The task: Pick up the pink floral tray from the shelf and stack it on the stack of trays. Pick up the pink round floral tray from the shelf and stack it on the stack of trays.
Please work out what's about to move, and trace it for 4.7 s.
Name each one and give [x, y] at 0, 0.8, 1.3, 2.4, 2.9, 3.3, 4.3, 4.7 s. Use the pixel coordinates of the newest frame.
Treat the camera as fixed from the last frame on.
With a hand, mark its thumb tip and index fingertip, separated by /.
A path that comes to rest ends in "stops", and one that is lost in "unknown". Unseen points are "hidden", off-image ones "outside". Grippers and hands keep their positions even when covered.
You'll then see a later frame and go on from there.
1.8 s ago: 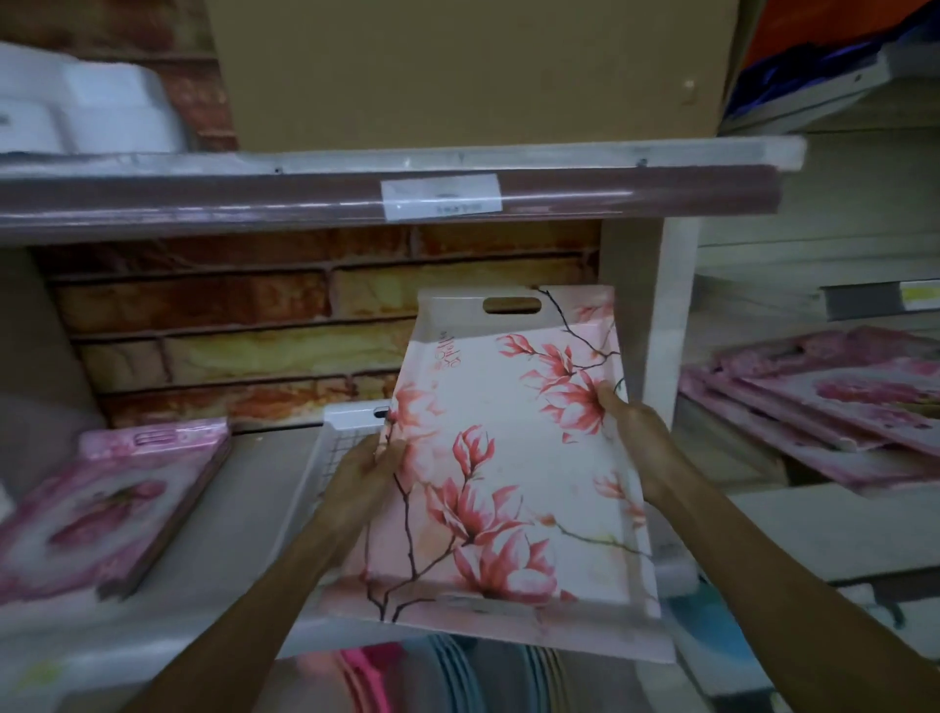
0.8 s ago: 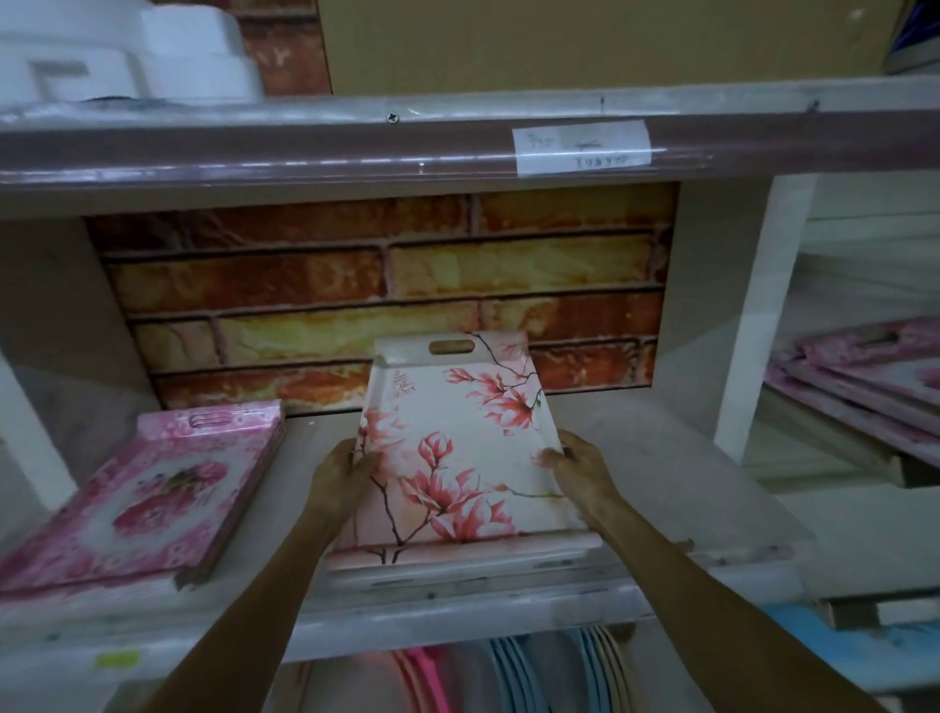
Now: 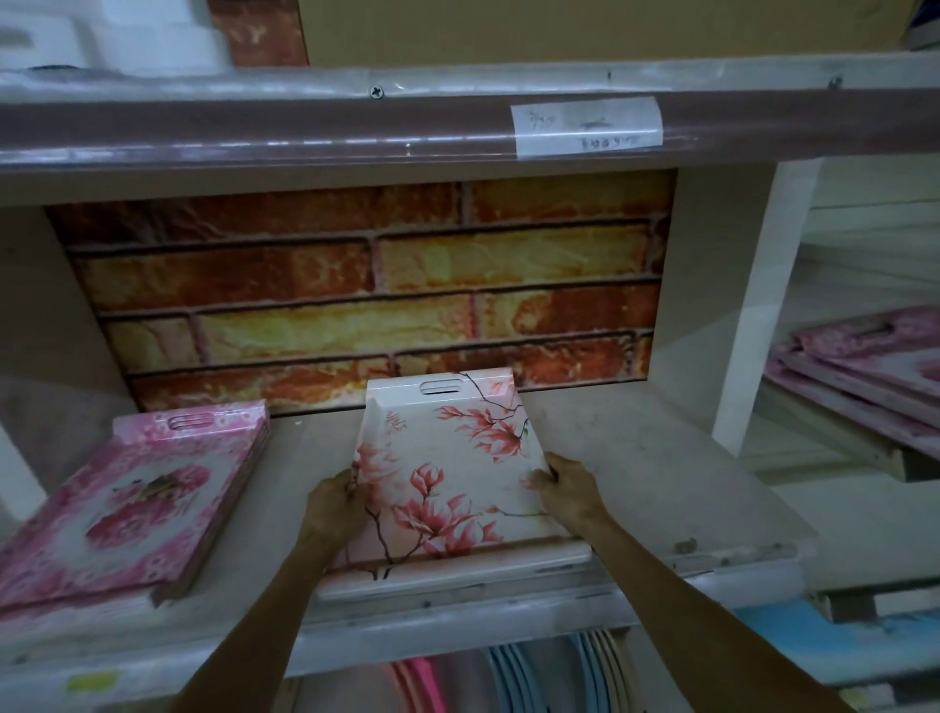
pink peony tray: [911, 365] [911, 365] [911, 365] outside outside outside outside outside
left hand: [359, 484]/[359, 486] [533, 396]/[548, 390] [837, 396]/[860, 392] outside outside outside outside outside/[852, 430]
right hand: [527, 477]/[529, 480] [713, 392]/[706, 389] outside outside outside outside outside unknown

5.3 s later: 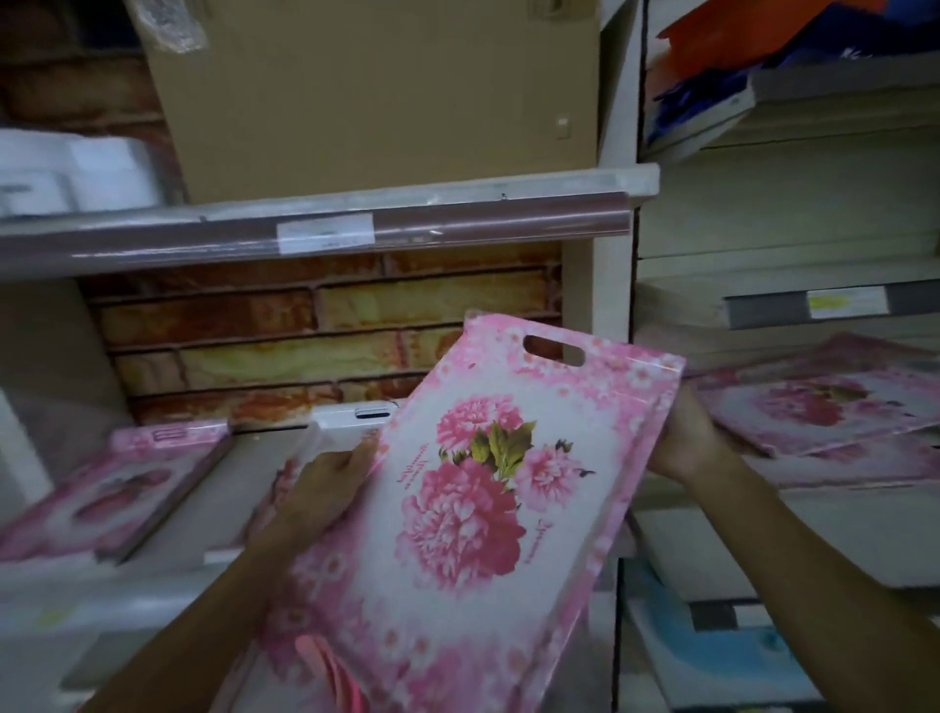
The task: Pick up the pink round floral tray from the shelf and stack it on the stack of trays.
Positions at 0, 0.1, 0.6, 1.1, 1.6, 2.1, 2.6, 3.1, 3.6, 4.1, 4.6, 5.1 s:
pink peony tray: [477, 507] [450, 499] [378, 448] [360, 441] [364, 472] [369, 487] [361, 477] stops
pink peony tray: [822, 403] [822, 403] [822, 403] [822, 403] [822, 403] [822, 403] [822, 403] [822, 403] [822, 403] [770, 411] [777, 407] [807, 405]
left hand: [374, 435]/[382, 468] [344, 436]/[353, 481] [270, 438]/[269, 473] [250, 456]/[259, 438] [258, 480]/[268, 467] [264, 487]/[272, 485] [276, 442]/[284, 428] [419, 415]/[430, 409] [681, 423]/[699, 422] [759, 452]/[775, 442] [733, 425]/[781, 424] [771, 412]/[815, 407]
right hand: [645, 374]/[630, 372] [614, 365]/[573, 373] [441, 414]/[436, 394] [416, 414]/[411, 400] [414, 442]/[408, 433] [415, 455]/[412, 452] [424, 411]/[424, 406] [546, 389]/[534, 385] [837, 391]/[818, 390] outside/[923, 409] [923, 403]/[926, 407] [898, 407]/[895, 393]

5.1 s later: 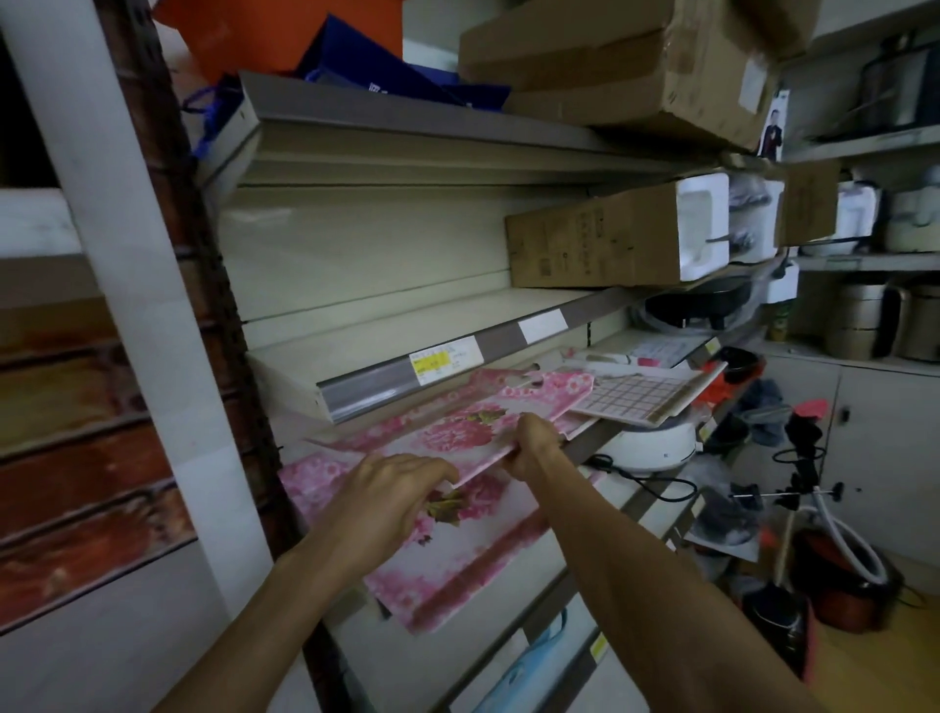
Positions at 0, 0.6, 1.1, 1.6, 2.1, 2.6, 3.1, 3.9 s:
pink peony tray: [470, 428] [548, 436] [632, 506] [655, 584] [414, 659] outside outside outside
left hand: [419, 501]/[455, 484] [456, 474]/[479, 483] [518, 518]/[516, 519] outside/[563, 688] outside unknown
right hand: [520, 440]/[515, 427] [613, 444]/[602, 428] [842, 528]/[801, 527] outside outside outside outside outside

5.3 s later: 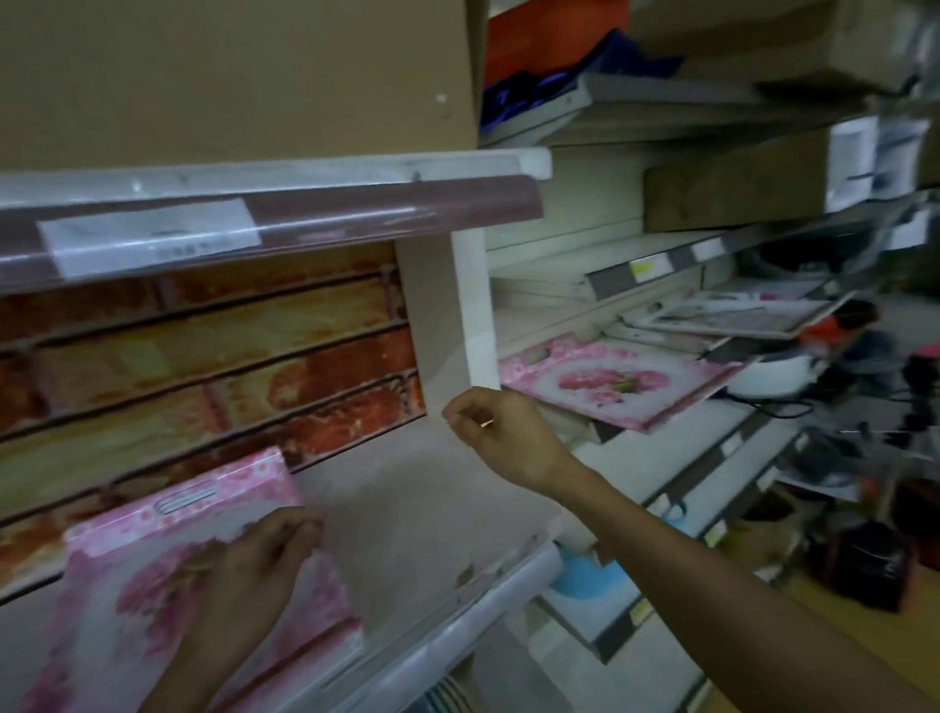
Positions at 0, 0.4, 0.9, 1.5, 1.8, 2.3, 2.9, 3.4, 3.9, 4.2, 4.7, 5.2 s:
pink peony tray: [614, 382] [614, 382] [635, 378] [618, 362] [622, 364] [642, 396] [761, 522] [732, 518] [516, 563] [359, 554] [201, 534] [198, 571]
left hand: [311, 537]/[328, 533] [504, 464]/[519, 461] [609, 445]/[616, 445] [583, 356]/[595, 370] [592, 367]/[593, 363] [580, 386]/[583, 392] [705, 471]/[667, 469] [672, 524]/[650, 506] [434, 625]/[426, 604] [200, 636]/[205, 611] [24, 611]/[44, 603] [36, 662]/[57, 645]
right hand: [458, 421]/[448, 425] [641, 408]/[635, 392] [693, 406]/[674, 407] [680, 334]/[658, 336] [674, 351]/[657, 351] [715, 333]/[704, 332] [852, 387]/[826, 429] [832, 394]/[837, 418] [591, 412]/[575, 432] [442, 402]/[428, 419] [314, 489]/[299, 463] [310, 516]/[302, 498]

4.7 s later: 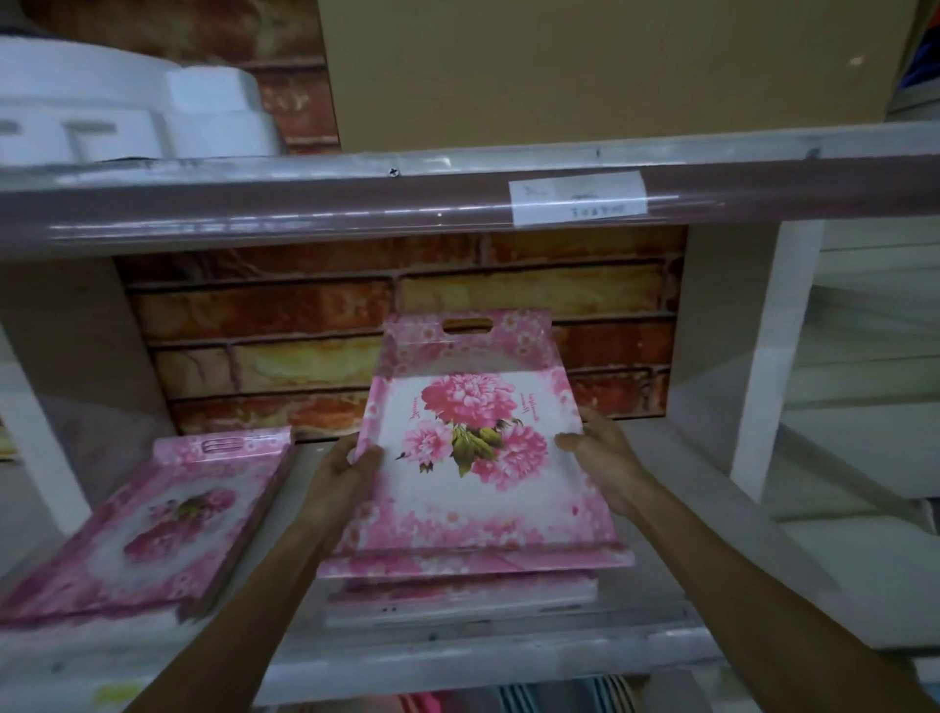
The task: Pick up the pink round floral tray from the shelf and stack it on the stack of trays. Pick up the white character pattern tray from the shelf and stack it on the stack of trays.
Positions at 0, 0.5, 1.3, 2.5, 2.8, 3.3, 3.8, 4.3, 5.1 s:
pink peony tray: [473, 444] [461, 471] [459, 498] [611, 481] stops
left hand: [377, 448]/[383, 449] [368, 484]/[378, 479] [368, 506]/[375, 492] [885, 488]/[910, 477] outside outside outside outside outside
right hand: [561, 443]/[552, 417] [546, 466]/[540, 448] [548, 489]/[535, 482] outside outside outside outside outside outside

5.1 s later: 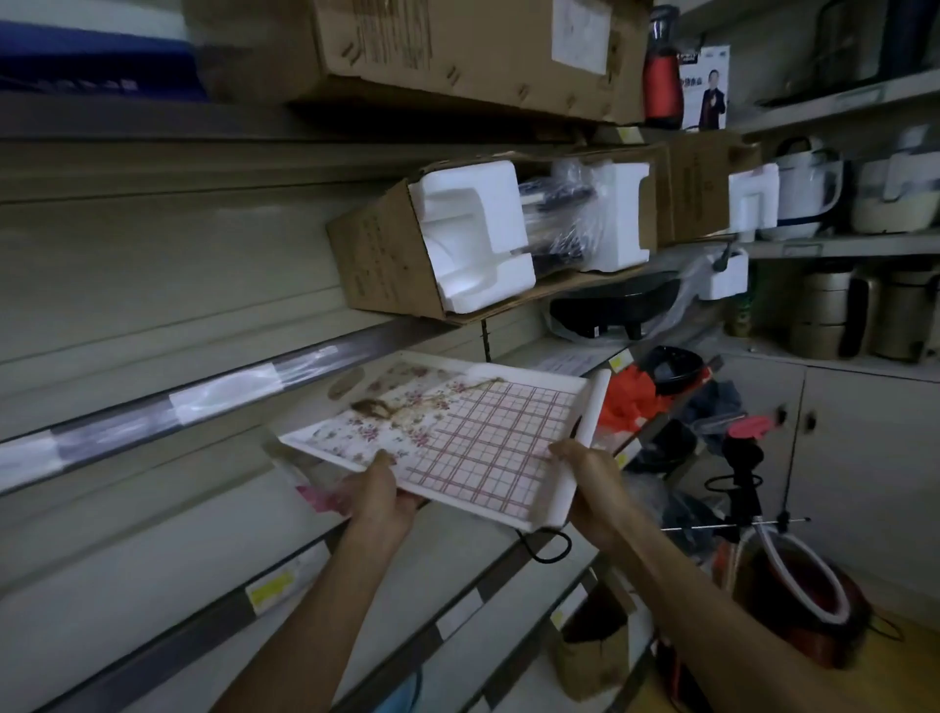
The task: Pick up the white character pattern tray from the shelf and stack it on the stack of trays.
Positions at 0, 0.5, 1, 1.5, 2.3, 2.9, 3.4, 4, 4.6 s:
white plaid tray with girl figure: [448, 434] [390, 513] outside outside hidden hidden hidden hidden hidden
left hand: [395, 450]/[403, 442] [276, 532]/[285, 522] outside unknown
right hand: [548, 453]/[543, 444] [566, 423]/[519, 453] [361, 547]/[344, 578] outside unknown

